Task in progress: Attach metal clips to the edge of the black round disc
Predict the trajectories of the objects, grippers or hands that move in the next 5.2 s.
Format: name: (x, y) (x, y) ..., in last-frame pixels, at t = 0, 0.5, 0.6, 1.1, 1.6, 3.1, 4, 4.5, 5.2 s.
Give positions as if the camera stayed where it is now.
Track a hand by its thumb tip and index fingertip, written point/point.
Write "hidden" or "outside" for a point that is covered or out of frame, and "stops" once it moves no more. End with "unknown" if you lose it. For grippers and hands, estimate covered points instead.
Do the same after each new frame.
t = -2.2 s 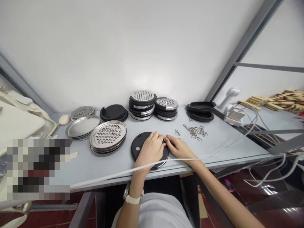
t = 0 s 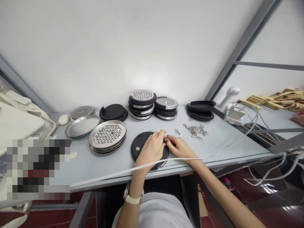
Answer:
right hand: (167, 140)/(168, 146) (166, 140)/(167, 145) (166, 140)/(167, 145) (166, 140)/(166, 145) (166, 140)/(164, 144) (167, 140)/(162, 141) (166, 140)/(161, 139) (166, 140)/(161, 139) (166, 141)/(165, 144)

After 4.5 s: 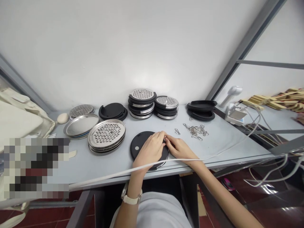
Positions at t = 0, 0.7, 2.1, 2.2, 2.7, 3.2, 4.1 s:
right hand: (166, 140)/(161, 139) (166, 140)/(164, 144) (166, 142)/(166, 145) (167, 141)/(167, 145) (167, 141)/(167, 146) (166, 141)/(166, 145) (166, 141)/(165, 144)

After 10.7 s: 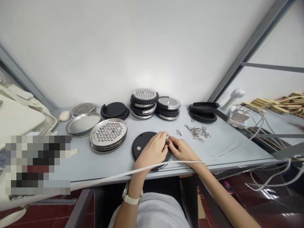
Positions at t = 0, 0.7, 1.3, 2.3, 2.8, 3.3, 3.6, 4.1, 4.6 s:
left hand: (166, 145)/(171, 140) (165, 145)/(172, 141) (165, 144)/(173, 138) (165, 145)/(173, 139) (166, 144)/(172, 139) (166, 144)/(173, 139) (165, 144)/(173, 136) stops
right hand: (168, 141)/(168, 147) (168, 142)/(169, 148) (167, 141)/(171, 150) (167, 141)/(174, 151) (167, 141)/(173, 151) (167, 140)/(171, 151) stops

